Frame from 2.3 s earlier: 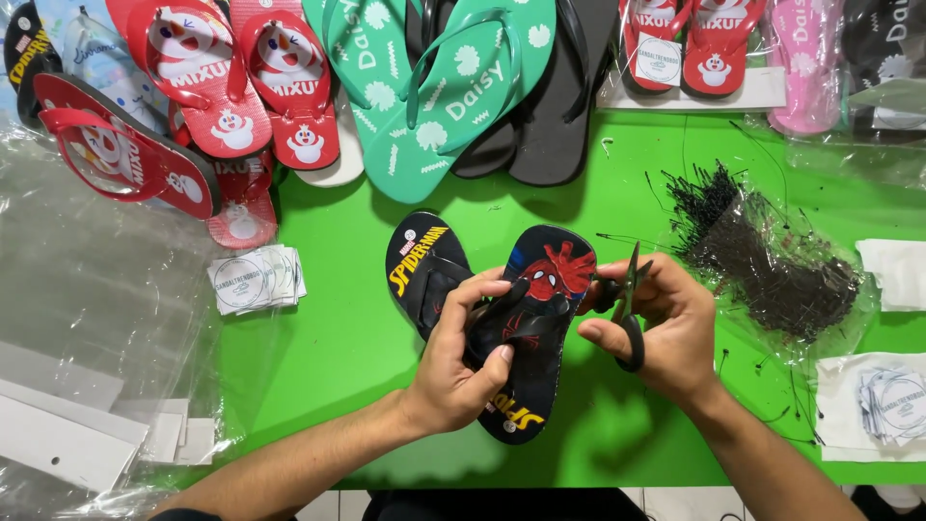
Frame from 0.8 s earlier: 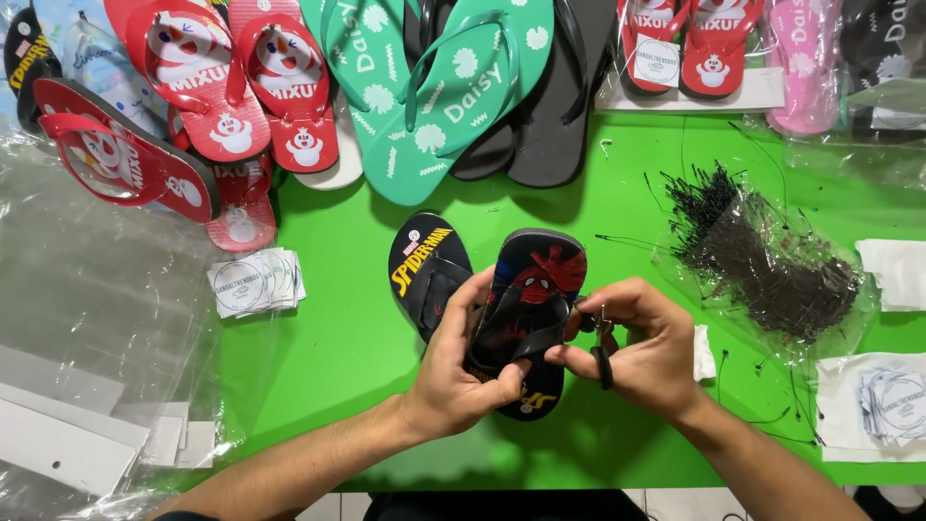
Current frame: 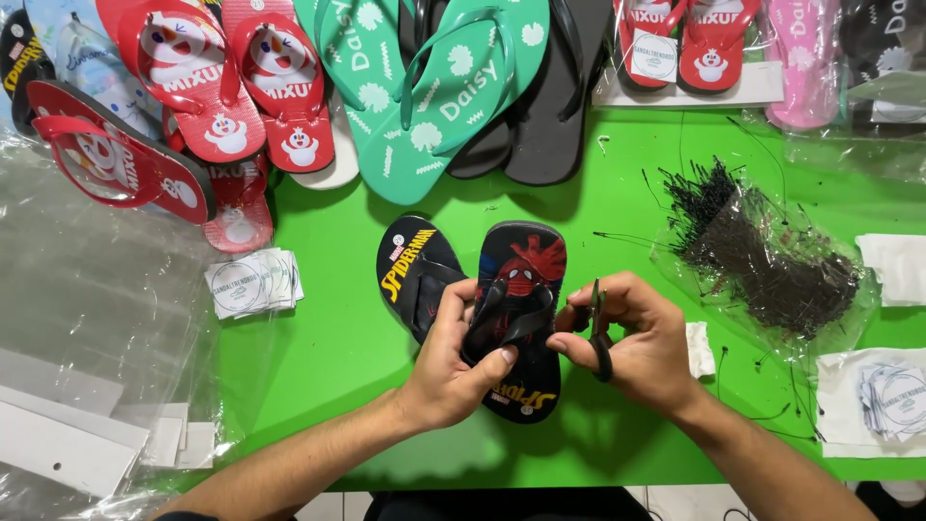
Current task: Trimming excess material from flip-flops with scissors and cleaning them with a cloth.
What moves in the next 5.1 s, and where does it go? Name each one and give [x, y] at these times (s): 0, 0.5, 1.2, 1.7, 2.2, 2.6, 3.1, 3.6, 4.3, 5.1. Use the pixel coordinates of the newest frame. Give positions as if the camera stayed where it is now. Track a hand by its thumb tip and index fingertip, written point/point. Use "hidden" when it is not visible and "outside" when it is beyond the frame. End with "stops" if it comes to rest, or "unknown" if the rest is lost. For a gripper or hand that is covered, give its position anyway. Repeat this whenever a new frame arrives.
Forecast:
black Spider-Man flip-flop: [517, 321] [486, 300] [481, 298] [449, 292] [440, 286] [438, 289] [434, 284] [437, 287] [436, 288] [447, 292]
black-handled scissors: [596, 329] [583, 337] [603, 317] [591, 353] [570, 343] [569, 340] [581, 337] [565, 336] [567, 336] [576, 345]
left hand: [510, 348]/[498, 293] [479, 325]/[455, 274] [475, 311]/[458, 272] [451, 311]/[417, 253] [448, 314]/[405, 260] [447, 316]/[399, 261] [441, 310]/[394, 257] [450, 316]/[399, 262] [445, 316]/[407, 276] [457, 323]/[417, 284]
right hand: [553, 347]/[577, 303] [542, 373]/[558, 314] [562, 351]/[576, 299] [561, 402]/[581, 335] [535, 380]/[581, 331] [538, 367]/[582, 330] [546, 363]/[588, 329] [548, 350]/[582, 324] [528, 392]/[584, 331] [540, 401]/[582, 342]

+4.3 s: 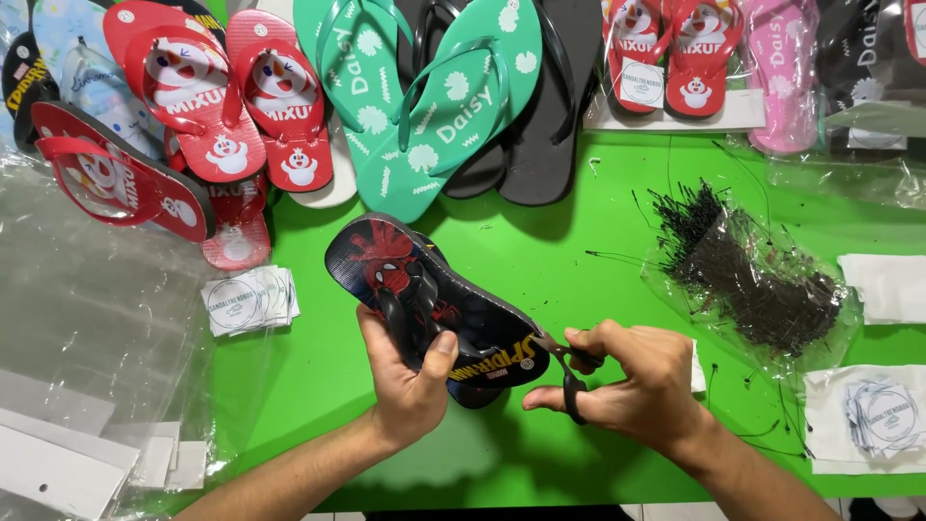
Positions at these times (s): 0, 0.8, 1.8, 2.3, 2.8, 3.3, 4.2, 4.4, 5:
black Spider-Man flip-flop: [434, 307] [445, 311] [453, 315] [455, 314] [452, 317] [457, 316] stops
black-handled scissors: [563, 355] [572, 363] [573, 364] [559, 364] [569, 365] [557, 362] [573, 376] [574, 366] [587, 362]
left hand: [443, 334]/[406, 294] [455, 341]/[416, 302] [461, 344]/[424, 294] [463, 343]/[427, 295] [458, 343]/[424, 301] [463, 339]/[430, 295] [461, 340]/[431, 300] [468, 343]/[439, 298] [466, 338]/[437, 295]
right hand: [525, 410]/[579, 349] [537, 419]/[578, 360] [540, 427]/[578, 359] [524, 419]/[574, 360] [541, 423]/[576, 366] [518, 422]/[575, 365] [537, 410]/[580, 366] [537, 406]/[581, 357] [548, 407]/[591, 355]

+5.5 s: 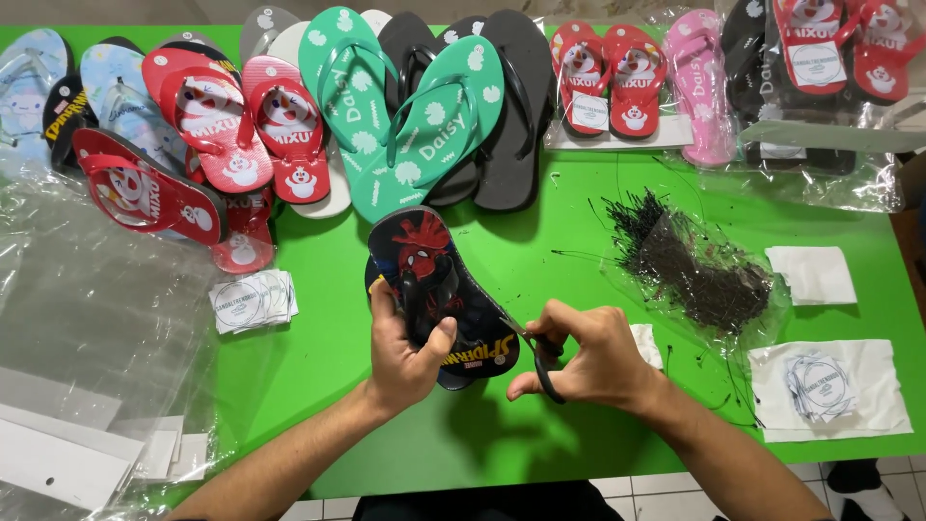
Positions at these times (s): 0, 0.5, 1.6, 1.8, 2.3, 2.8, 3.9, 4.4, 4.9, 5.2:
black Spider-Man flip-flop: [441, 295] [442, 293] [440, 295] [438, 293] [457, 304] [467, 310] stops
black-handled scissors: [534, 344] [535, 340] [532, 340] [532, 338] [535, 334] [534, 336] [542, 331] [538, 334] [542, 325] [536, 329]
left hand: [446, 316]/[421, 279] [447, 316]/[420, 284] [445, 316]/[418, 278] [444, 315]/[415, 280] [462, 330]/[433, 290] [470, 335]/[444, 300] [468, 330]/[441, 293] stops
right hand: [503, 391]/[533, 337] [504, 382]/[546, 344] [502, 393]/[540, 336] [503, 385]/[543, 338] [511, 388]/[537, 327] [505, 387]/[544, 333] [513, 378]/[550, 331] stops

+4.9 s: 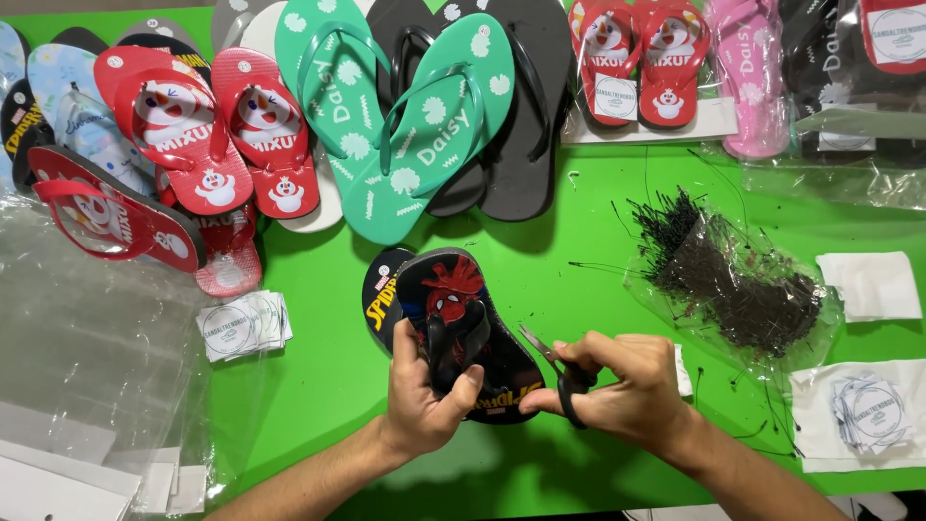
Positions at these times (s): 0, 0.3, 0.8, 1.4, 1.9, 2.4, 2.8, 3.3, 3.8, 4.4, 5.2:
black Spider-Man flip-flop: [467, 337] [471, 339] [471, 339] [471, 339] [470, 337] [462, 331] [462, 335] [479, 348] [483, 357] [500, 382] [560, 395]
black-handled scissors: [557, 363] [550, 366] [571, 349] [547, 363] [560, 362] [554, 366] [579, 336] [606, 307] [599, 303] [590, 295] [590, 295]
left hand: [475, 366]/[445, 319] [478, 368]/[446, 318] [478, 369]/[446, 323] [479, 369]/[449, 322] [479, 366]/[449, 317] [468, 357]/[442, 309] [473, 365]/[445, 313] [487, 379]/[461, 321] [488, 391]/[467, 330] [505, 428]/[496, 331] [460, 414]/[488, 369]
right hand: [524, 417]/[568, 366] [523, 418]/[563, 367] [538, 396]/[574, 344] [526, 426]/[558, 356] [527, 413]/[567, 365] [526, 425]/[565, 365] [551, 387]/[583, 331] [579, 348]/[612, 283] [576, 343]/[598, 322] [586, 309]/[589, 305] [625, 338]/[589, 304]

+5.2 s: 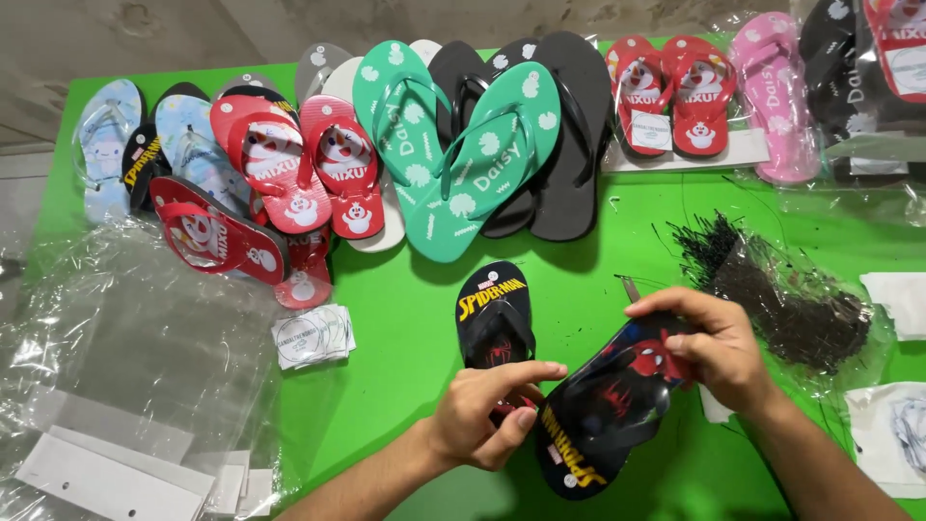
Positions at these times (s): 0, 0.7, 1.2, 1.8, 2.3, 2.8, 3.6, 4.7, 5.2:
black Spider-Man flip-flop: [615, 402] [572, 328] [562, 368] [569, 381] [644, 370] [644, 374] [652, 326] [586, 342] [579, 332]
black Spider-Man flip-flop: [496, 336] [496, 336] [496, 336] [496, 336] [496, 336] [496, 336] [496, 336] [451, 330] [442, 327]
left hand: [530, 408]/[552, 368] [495, 350]/[494, 312] [498, 355]/[508, 329] [515, 376]/[522, 345] [535, 387]/[544, 348] [532, 375]/[538, 340] [551, 385]/[559, 348] [445, 310]/[450, 279] [443, 307]/[449, 281]
right hand: [676, 345]/[639, 315] [647, 341]/[667, 329] [600, 403]/[606, 348] [608, 381]/[618, 363] [643, 371]/[614, 385] [626, 352]/[595, 352] [655, 358]/[625, 328] [615, 351]/[619, 324] [607, 346]/[606, 314]

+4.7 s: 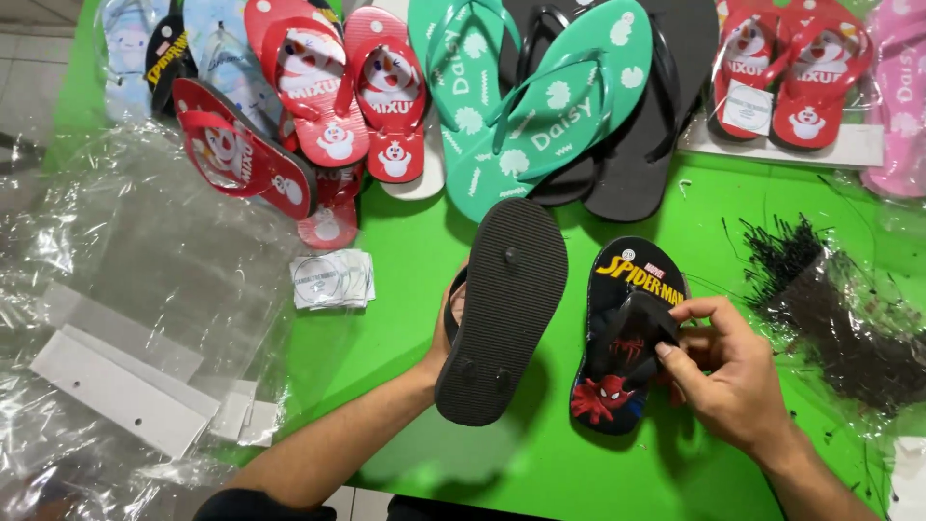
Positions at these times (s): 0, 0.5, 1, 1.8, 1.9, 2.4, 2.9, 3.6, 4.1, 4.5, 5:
black Spider-Man flip-flop: [502, 311] [501, 309] [503, 308] [541, 344] [536, 341] [524, 340] [523, 342] [571, 396] [566, 397] [541, 379] [561, 408]
left hand: [487, 280]/[497, 246] [485, 277]/[495, 248] [496, 279]/[509, 253] [552, 318]/[554, 287] [556, 325]/[551, 285] [506, 287]/[549, 292] [505, 274]/[568, 317] [578, 359]/[610, 341] [568, 359]/[607, 341] [570, 355]/[578, 316] [590, 374]/[608, 357]
right hand: [660, 352]/[671, 324] [654, 346]/[659, 311] [659, 339]/[670, 296] [576, 431]/[541, 401] [571, 429]/[530, 408] [586, 428]/[548, 404] [580, 438]/[565, 419] [637, 372]/[642, 362] [664, 358]/[660, 354] [746, 322]/[722, 339] [650, 388]/[649, 368]

